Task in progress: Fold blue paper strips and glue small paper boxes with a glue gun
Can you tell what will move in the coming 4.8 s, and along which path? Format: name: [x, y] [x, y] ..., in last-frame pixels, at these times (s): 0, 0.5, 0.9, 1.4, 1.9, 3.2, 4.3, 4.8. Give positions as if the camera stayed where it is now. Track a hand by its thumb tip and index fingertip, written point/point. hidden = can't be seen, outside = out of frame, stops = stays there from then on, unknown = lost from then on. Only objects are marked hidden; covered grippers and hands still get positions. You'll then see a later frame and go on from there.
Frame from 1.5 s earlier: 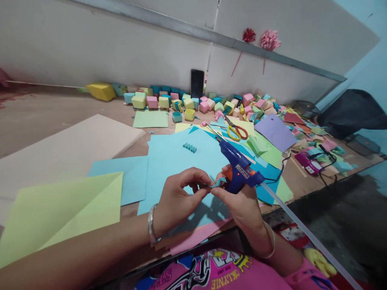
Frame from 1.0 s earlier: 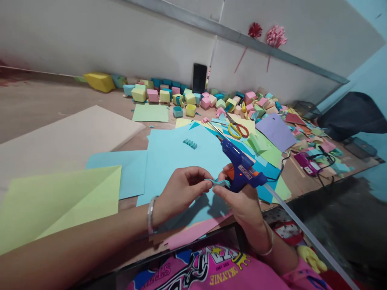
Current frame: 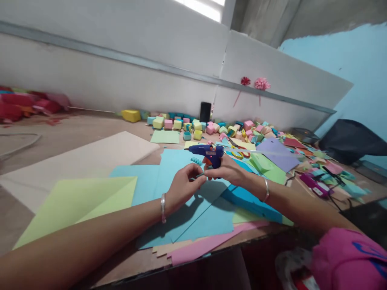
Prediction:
blue hot glue gun: [209, 153] [214, 158] [217, 157] [214, 157] [220, 152] [214, 165] [215, 158] [217, 160]
small folded blue paper strip: [203, 175] [207, 171] [207, 173] [208, 175] [200, 165] [193, 162] [202, 168] [206, 175]
left hand: [208, 178]/[204, 177] [207, 175]/[203, 175] [206, 176]/[202, 178] [206, 179]/[207, 175] [202, 170]/[196, 167] [195, 167]/[192, 164] [201, 172]/[199, 170] [205, 178]/[204, 176]
right hand: [205, 176]/[207, 171] [207, 175]/[206, 166] [212, 171]/[209, 168] [210, 172]/[207, 167] [214, 160]/[214, 157] [210, 172]/[219, 175] [207, 175]/[210, 168] [207, 176]/[208, 174]

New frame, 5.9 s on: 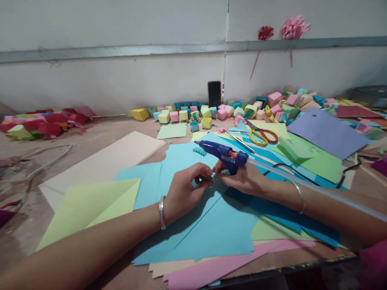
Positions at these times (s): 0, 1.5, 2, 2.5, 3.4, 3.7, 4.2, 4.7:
blue hot glue gun: [226, 154] [221, 148] [314, 108] [326, 110] [215, 154] [224, 143] [231, 136] [229, 136]
small folded blue paper strip: [213, 176] [211, 174] [208, 163] [203, 164] [212, 177] [211, 183] [209, 179] [209, 179]
left hand: [209, 182]/[211, 181] [212, 181]/[211, 175] [209, 169]/[203, 159] [207, 170]/[200, 155] [210, 180]/[214, 173] [209, 173]/[210, 176] [188, 142]/[192, 132] [203, 123]/[201, 119]
right hand: [218, 175]/[216, 173] [217, 166]/[217, 161] [310, 125]/[310, 117] [315, 121]/[321, 118] [215, 174]/[212, 169] [216, 156]/[216, 157] [220, 145]/[222, 147] [220, 145]/[220, 146]

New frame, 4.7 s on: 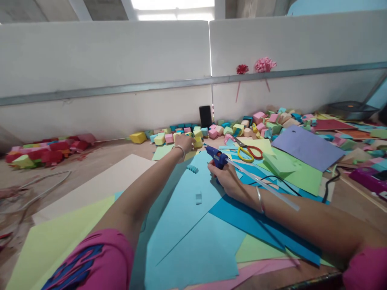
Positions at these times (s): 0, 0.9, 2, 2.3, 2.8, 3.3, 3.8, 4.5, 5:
blue hot glue gun: [216, 156] [218, 158] [215, 162] [214, 163] stops
blue accordion paper spring: [193, 169] [193, 169] [190, 160] stops
small open yellow paper box: [198, 142] [189, 204] stops
left hand: [195, 144]/[193, 140] [184, 175]/[187, 171] [187, 161]/[189, 159] [187, 161]/[190, 158] [188, 162]/[191, 159] [188, 161]/[191, 158] [189, 161]/[192, 158] [189, 163]/[193, 159] [191, 165]/[193, 160]
right hand: [208, 165]/[209, 166] [209, 168]/[211, 168] [211, 169]/[218, 171] [213, 172]/[219, 173] [213, 173]/[219, 173] [213, 173]/[218, 175] stops

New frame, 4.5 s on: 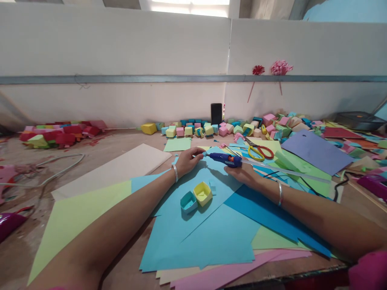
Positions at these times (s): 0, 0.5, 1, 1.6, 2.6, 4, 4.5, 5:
blue hot glue gun: [227, 160] [227, 160] [227, 160] [227, 160] [236, 152] stops
blue accordion paper spring: [207, 152] [208, 153] [208, 153] [208, 153] [199, 184] hidden hidden hidden
small open yellow paper box: [203, 193] [203, 193] [203, 193] [203, 193] [203, 193] [209, 194] [208, 192] [210, 196]
left hand: [203, 155]/[206, 153] [206, 157]/[206, 153] [206, 157]/[207, 154] [206, 156]/[207, 154] [203, 190]/[211, 186] [203, 204]/[201, 215] [202, 199]/[204, 211] [200, 201]/[205, 211]

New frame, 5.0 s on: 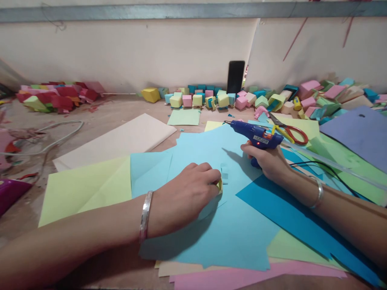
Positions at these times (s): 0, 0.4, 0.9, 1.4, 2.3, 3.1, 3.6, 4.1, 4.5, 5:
blue hot glue gun: [257, 136] [257, 136] [257, 136] [256, 136] [253, 135] [253, 135] [253, 136] [254, 136] [293, 122] [303, 161]
blue accordion paper spring: hidden hidden hidden hidden hidden hidden [220, 189] [220, 190] [220, 182] [221, 170]
small open yellow paper box: [218, 184] [218, 182] [218, 184] [216, 180] [214, 175] [215, 177] [219, 182] [220, 181] [221, 176] [220, 166]
left hand: [206, 191]/[211, 203] [205, 192]/[213, 203] [207, 190]/[210, 204] [205, 190]/[214, 201] [218, 190]/[219, 201] [204, 191]/[216, 197] [215, 180]/[222, 185] [216, 197]/[218, 189] [218, 191]/[219, 180] [220, 181]/[221, 172]

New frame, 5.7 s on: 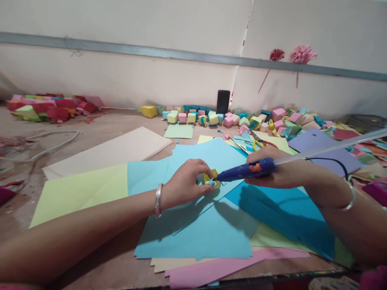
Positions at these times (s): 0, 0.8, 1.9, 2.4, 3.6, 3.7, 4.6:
blue hot glue gun: [248, 171] [245, 176] [247, 175] [249, 174] [237, 156] stops
blue accordion paper spring: [212, 182] [210, 184] [211, 183] [212, 181] [206, 167] stops
small open yellow paper box: [212, 179] [212, 181] [212, 179] [212, 177] [207, 166] stops
left hand: [213, 189]/[214, 181] [212, 191]/[214, 183] [213, 189]/[213, 182] [214, 188]/[213, 181] [210, 172]/[206, 167] stops
right hand: [247, 181]/[257, 184] [253, 184]/[258, 185] [257, 183]/[259, 185] [258, 181]/[262, 183] [247, 171]/[245, 168] [248, 171]/[243, 168] [245, 163]/[242, 166]

